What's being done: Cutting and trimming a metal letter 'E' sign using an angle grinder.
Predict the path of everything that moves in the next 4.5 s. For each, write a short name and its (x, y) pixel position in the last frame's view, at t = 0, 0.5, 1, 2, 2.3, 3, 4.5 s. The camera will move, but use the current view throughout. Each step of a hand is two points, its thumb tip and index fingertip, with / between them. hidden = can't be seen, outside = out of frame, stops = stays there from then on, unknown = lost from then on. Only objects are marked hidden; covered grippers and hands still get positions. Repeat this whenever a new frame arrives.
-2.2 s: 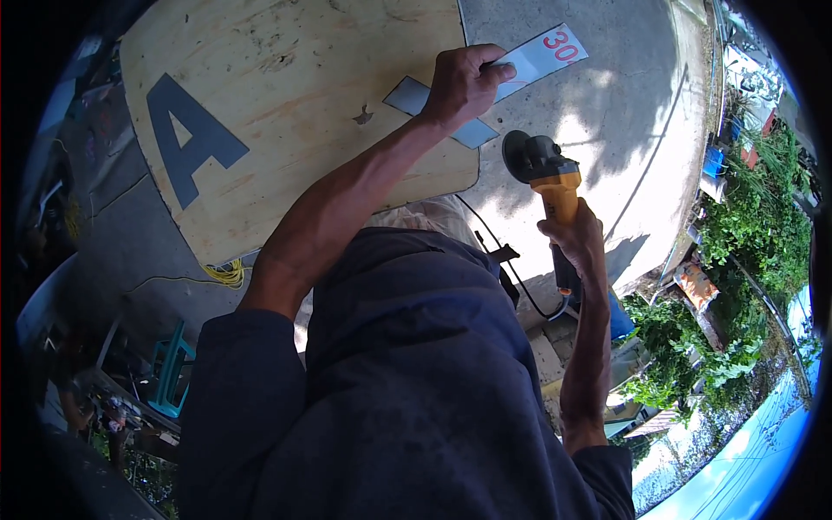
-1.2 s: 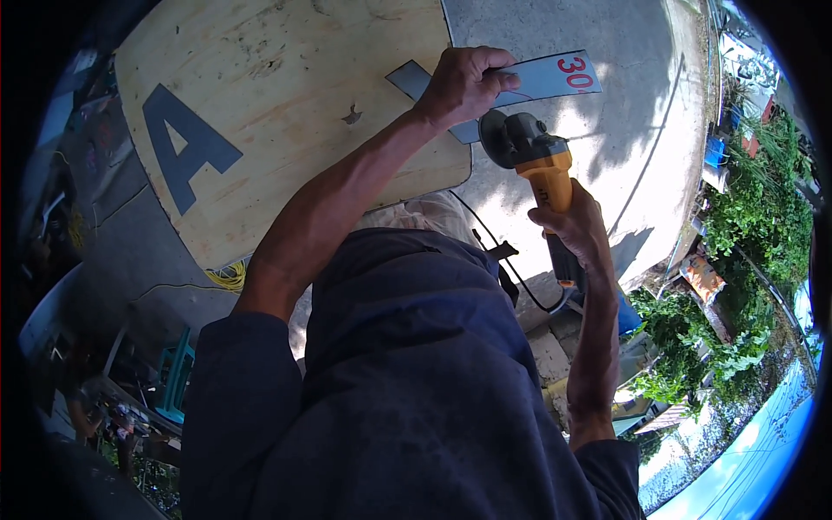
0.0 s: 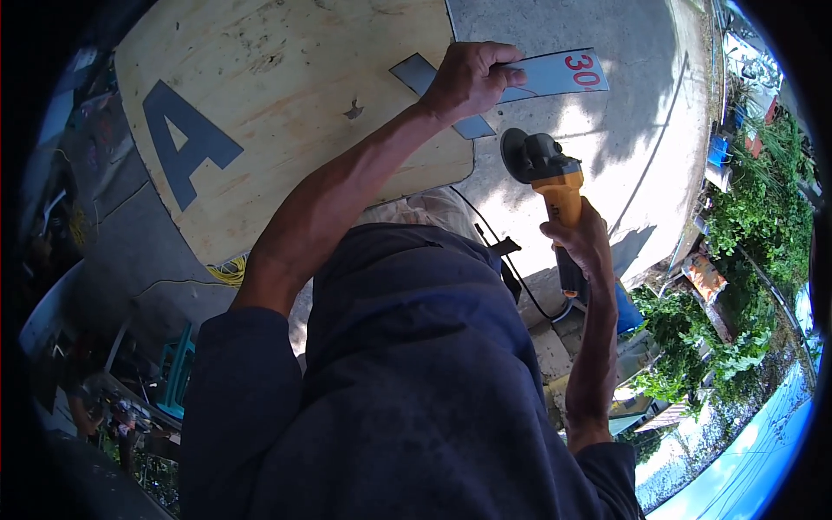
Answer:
T-shaped metal sheet piece with red 304 marking: (528, 78) (493, 69) (482, 78) (406, 121) (405, 121) (438, 119) (408, 78)
orange and black angle grinder: (560, 198) (561, 203) (588, 217) (575, 204) (573, 192) (611, 193) (639, 135)
left hand: (520, 77)/(522, 66) (504, 54)/(500, 52) (495, 65)/(486, 57) (375, 151)/(327, 110) (382, 150)/(331, 106) (412, 134)/(360, 93) (357, 99)/(354, 107)
right hand: (547, 226)/(562, 208) (543, 228)/(557, 212) (565, 232)/(567, 226) (565, 218)/(557, 206) (563, 205)/(557, 198) (602, 203)/(593, 192) (630, 160)/(623, 134)

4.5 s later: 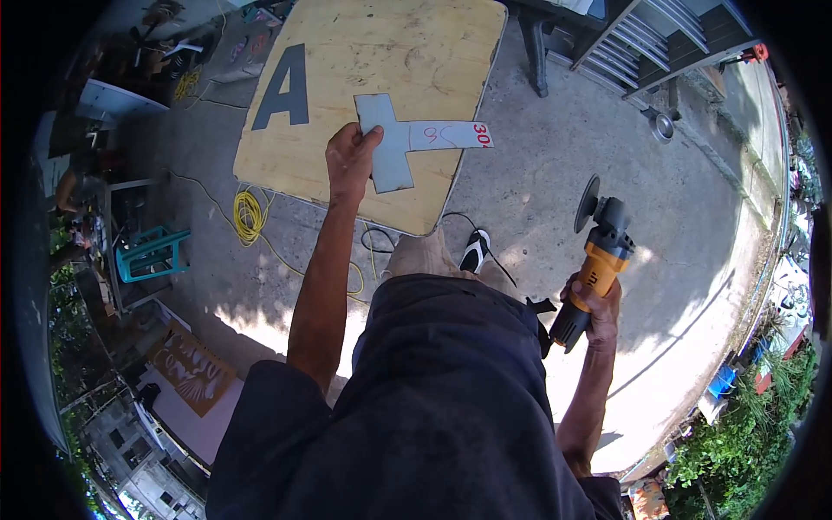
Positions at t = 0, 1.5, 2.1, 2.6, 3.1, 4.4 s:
T-shaped metal sheet piece with red 304 marking: (421, 135) (375, 136) stops
orange and black angle grinder: (599, 268) (446, 197) (443, 194) (447, 195) stops
left hand: (380, 127)/(378, 134) (356, 121)/(344, 142) (357, 119)/(342, 137) (359, 119)/(344, 138) stops
right hand: (576, 285)/(585, 266) (432, 220)/(455, 198) (430, 219)/(452, 197) (435, 219)/(458, 198) stops

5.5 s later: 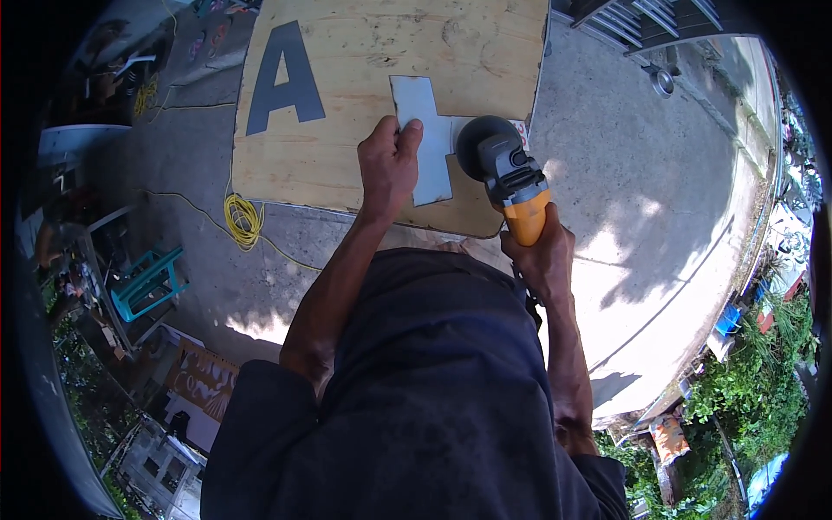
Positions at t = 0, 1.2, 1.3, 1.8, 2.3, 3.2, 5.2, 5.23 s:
orange and black angle grinder: (524, 208) (529, 212) (523, 212) (536, 207) (557, 209) (522, 210) stops
left hand: (421, 120)/(404, 144) (413, 122)/(397, 148) (413, 123)/(398, 149) (411, 124)/(397, 149) (411, 122)/(397, 148) (414, 125)/(397, 149) (399, 126)/(396, 149) (400, 126)/(397, 148)
right hand: (509, 233)/(532, 211) (515, 234)/(539, 216) (509, 235)/(532, 216) (520, 230)/(543, 212) (540, 229)/(563, 215) (508, 233)/(531, 212) (506, 227)/(531, 207) (505, 227)/(530, 208)

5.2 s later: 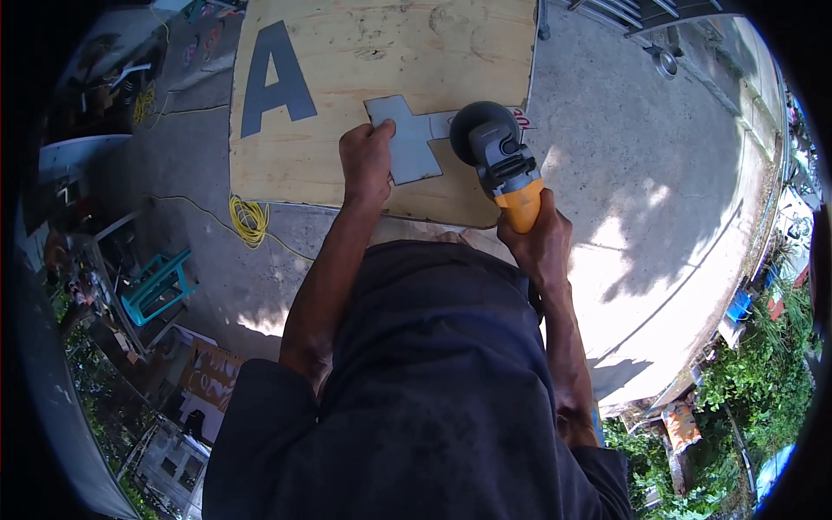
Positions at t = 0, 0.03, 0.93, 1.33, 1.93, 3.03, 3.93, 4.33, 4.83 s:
T-shaped metal sheet piece with red 304 marking: (433, 126) (433, 126) (476, 109) (491, 108) (508, 113) (521, 118) (526, 119) stops
orange and black angle grinder: (517, 198) (514, 197) (626, 259) (633, 245) (634, 219) (603, 132) (601, 139) (598, 121) (601, 123)
left hand: (391, 119)/(389, 142) (391, 119)/(390, 142) (442, 130)/(444, 146) (477, 153)/(458, 171) (489, 170)/(490, 131) (488, 161)/(521, 102) (493, 163)/(523, 102) stops
right hand: (504, 217)/(530, 196) (503, 217)/(529, 196) (600, 272)/(613, 262) (612, 260)/(622, 245) (618, 233)/(623, 219) (590, 142)/(592, 136) (586, 149)/(589, 146) (587, 130)/(587, 131) (589, 134)/(588, 134)

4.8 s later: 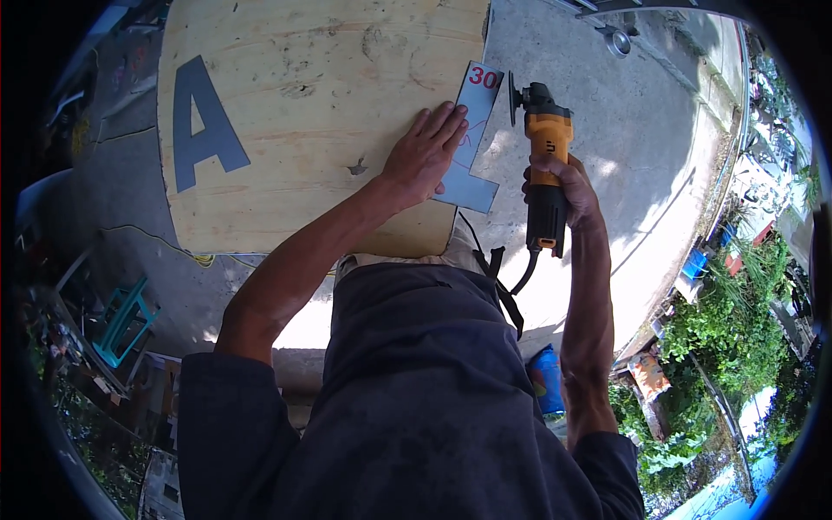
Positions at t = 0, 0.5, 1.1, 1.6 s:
orange and black angle grinder: (549, 146) (540, 165) (534, 186) (551, 150)
right hand: (535, 161)/(534, 154) (526, 181)/(529, 169) (521, 207)/(524, 192) (537, 164)/(538, 157)

